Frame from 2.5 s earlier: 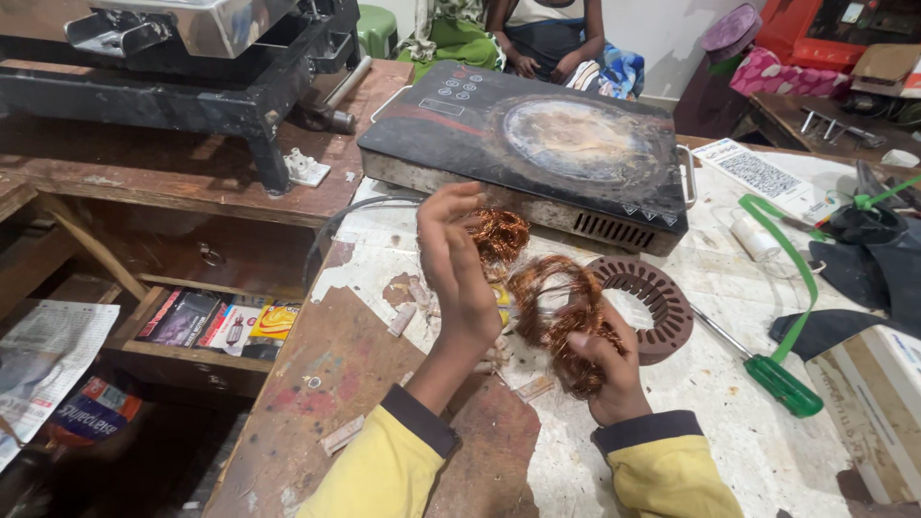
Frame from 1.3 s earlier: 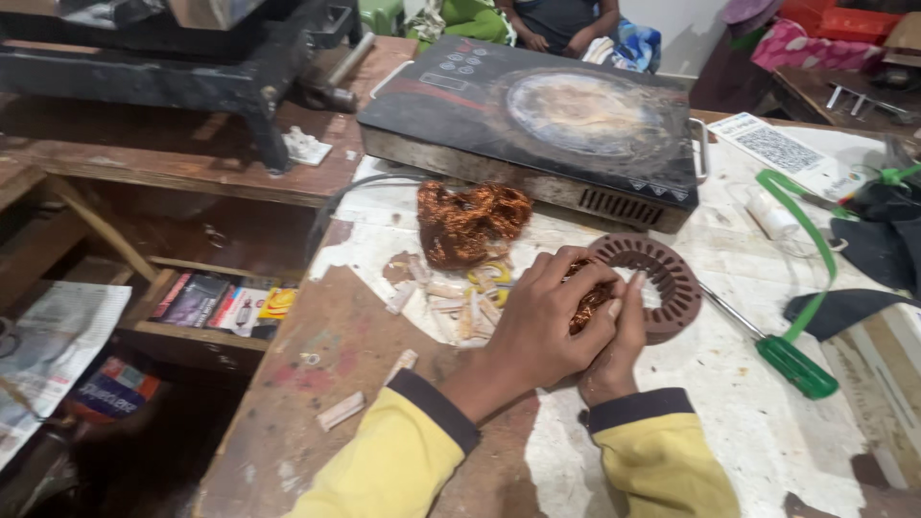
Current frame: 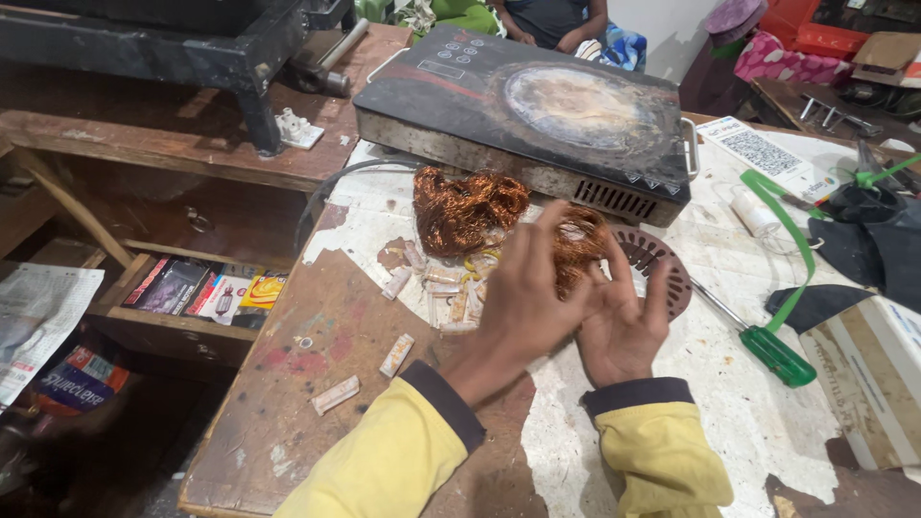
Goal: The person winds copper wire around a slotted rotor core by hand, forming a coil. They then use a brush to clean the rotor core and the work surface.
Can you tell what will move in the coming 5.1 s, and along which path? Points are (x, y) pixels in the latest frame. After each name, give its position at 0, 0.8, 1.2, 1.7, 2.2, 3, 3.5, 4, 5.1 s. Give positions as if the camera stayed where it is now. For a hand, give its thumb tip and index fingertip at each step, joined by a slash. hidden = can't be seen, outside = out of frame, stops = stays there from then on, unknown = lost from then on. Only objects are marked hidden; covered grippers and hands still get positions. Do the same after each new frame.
copper wire coil bundle: (576, 252) (613, 295) (605, 295) (600, 275) (589, 280) (579, 281) (567, 286) (533, 239) (562, 263)
left hand: (588, 271)/(558, 192) (590, 289)/(634, 217) (590, 299)/(629, 231) (651, 330)/(623, 220) (618, 313)/(616, 244) (596, 303)/(593, 241) (584, 296)/(569, 248) (567, 244)/(534, 202) (609, 294)/(581, 188)
right hand: (677, 268)/(610, 238) (673, 279)/(623, 231) (642, 270)/(609, 236) (653, 274)/(614, 240) (662, 265)/(592, 226) (610, 252)/(592, 249) (595, 251)/(574, 248) (586, 251)/(554, 237) (615, 260)/(564, 242)

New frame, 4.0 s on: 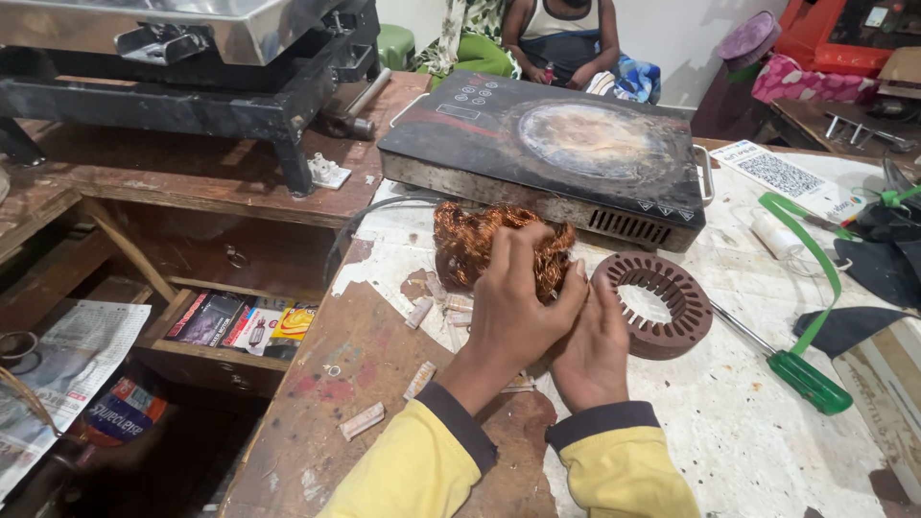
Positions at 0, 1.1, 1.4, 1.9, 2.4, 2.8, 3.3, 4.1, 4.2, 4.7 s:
copper wire coil bundle: (551, 266) (581, 289) (574, 290) (550, 278) (581, 297) (603, 300) (587, 296) (574, 284) (569, 299) (569, 299)
left hand: (583, 271)/(549, 232) (628, 319)/(593, 216) (603, 300)/(581, 223) (581, 274)/(549, 233) (613, 293)/(567, 245) (619, 314)/(600, 252) (634, 310)/(632, 247) (574, 283)/(552, 215) (501, 304)/(491, 243) (310, 387)/(295, 381)
right hand: (605, 277)/(572, 264) (634, 285)/(583, 268) (631, 284)/(572, 270) (617, 292)/(566, 272) (638, 287)/(603, 274) (634, 283)/(579, 259) (623, 274)/(574, 254) (530, 375)/(569, 305) (536, 383)/(568, 325) (638, 455)/(626, 437)

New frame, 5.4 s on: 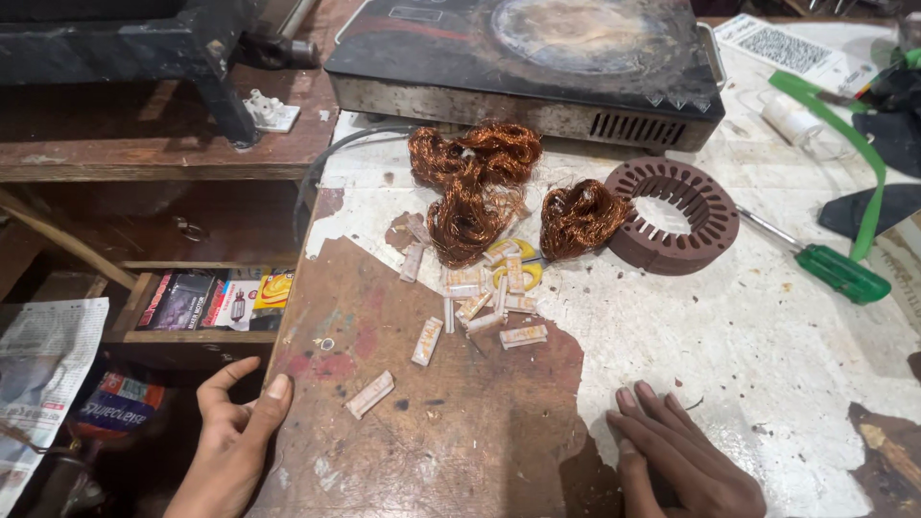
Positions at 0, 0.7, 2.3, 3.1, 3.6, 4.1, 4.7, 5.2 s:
paintbrush with red handle: hidden hidden hidden hidden hidden hidden outside (445, 298)
left hand: (282, 383)/(251, 365) (261, 394)/(237, 377) (307, 355)/(278, 337) outside outside outside (40, 393)/(14, 368) (439, 300)/(450, 239)
right hand: (634, 436)/(621, 411) (653, 453)/(626, 437) (670, 368)/(653, 358) (559, 354)/(570, 304) unknown

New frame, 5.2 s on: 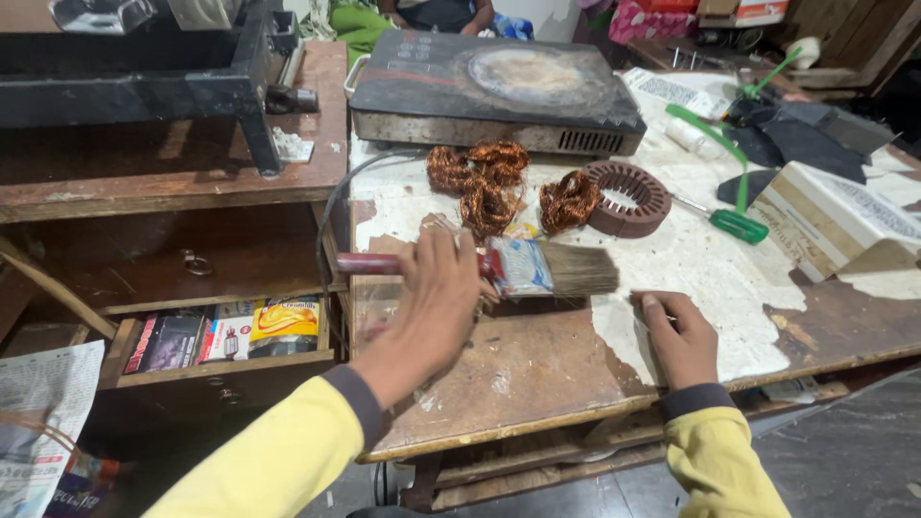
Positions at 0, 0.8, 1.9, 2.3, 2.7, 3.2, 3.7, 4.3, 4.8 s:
paintbrush with red handle: (482, 268) (506, 270) (510, 269) (510, 269) (510, 269) (510, 269) (510, 269) (498, 281) (509, 270)
left hand: (459, 287)/(464, 235) (531, 269)/(524, 242) (426, 247)/(379, 216) (432, 292)/(346, 275) (450, 299)/(351, 278) (416, 280)/(346, 279) (376, 290)/(317, 288) (517, 326)/(529, 257) (541, 311)/(536, 249)
right hand: (635, 303)/(632, 295) (663, 300)/(710, 296) (732, 357)/(749, 333) (745, 382)/(751, 323) (755, 389)/(758, 333) (754, 396)/(761, 342) (737, 400)/(751, 356) (677, 307)/(682, 268) (645, 255)/(648, 223)

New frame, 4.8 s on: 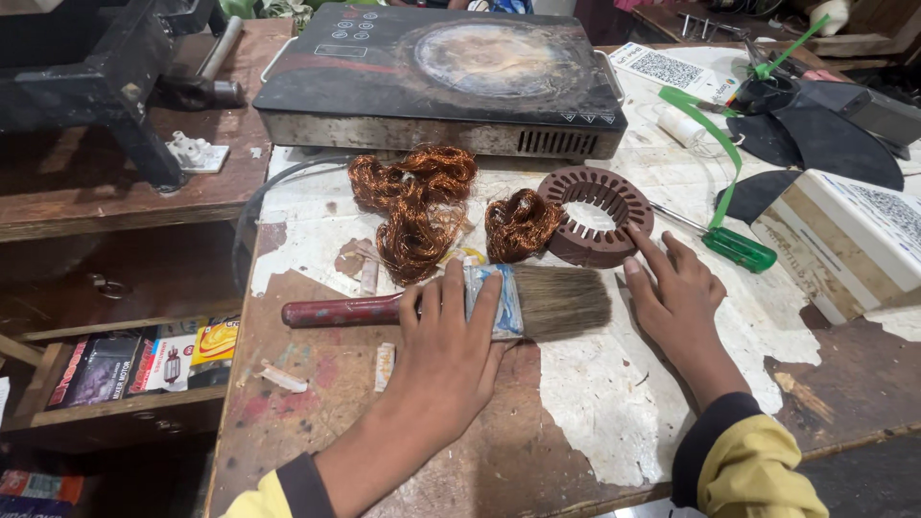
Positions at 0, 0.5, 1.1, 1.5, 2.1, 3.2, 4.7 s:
brown slotted rotor core ring: (594, 214) (594, 214) (594, 214) (594, 214) (644, 236) (651, 258) (637, 254)
paintbrush with red handle: (453, 305) (451, 306) (451, 300) (454, 292) (607, 174) (612, 142) (549, 119)
left hand: (495, 350)/(488, 277) (498, 317)/(440, 259) (463, 276)/(389, 250) (446, 257)/(344, 212) (641, 199)/(580, 91) (636, 157)/(587, 120) (581, 113)/(535, 78)
right hand: (630, 271)/(634, 232) (635, 248)/(641, 226) (615, 227)/(608, 211) (616, 223)/(609, 207) (636, 244)/(634, 224) (719, 251)/(699, 237) (700, 249)/(676, 244)

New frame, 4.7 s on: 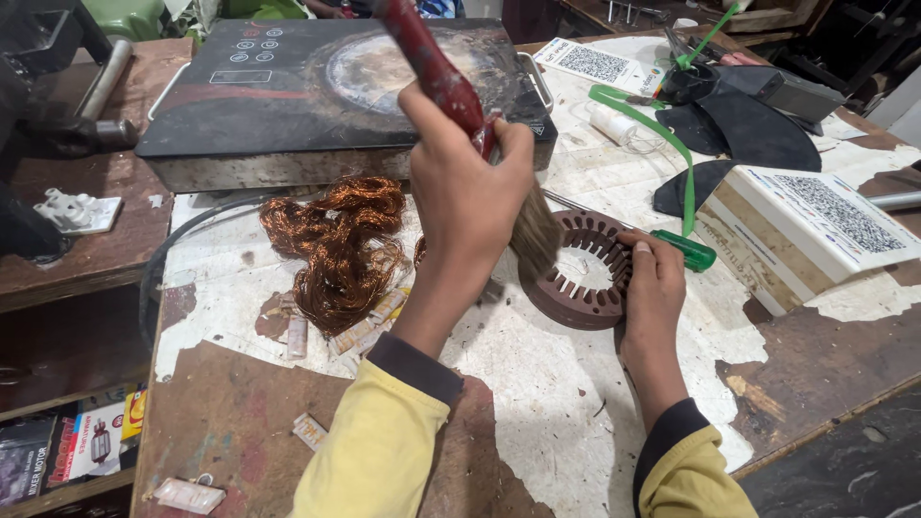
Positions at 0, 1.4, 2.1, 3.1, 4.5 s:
paintbrush with red handle: (475, 137) (518, 171) (494, 147) (488, 189) (501, 171)
left hand: (507, 127)/(455, 94) (557, 161)/(503, 125) (534, 156)/(484, 103) (515, 184)/(442, 118) (522, 168)/(422, 89)
right hand: (644, 245)/(621, 241) (728, 272)/(638, 246) (697, 267)/(627, 253) (668, 267)/(612, 259) (672, 262)/(613, 259)

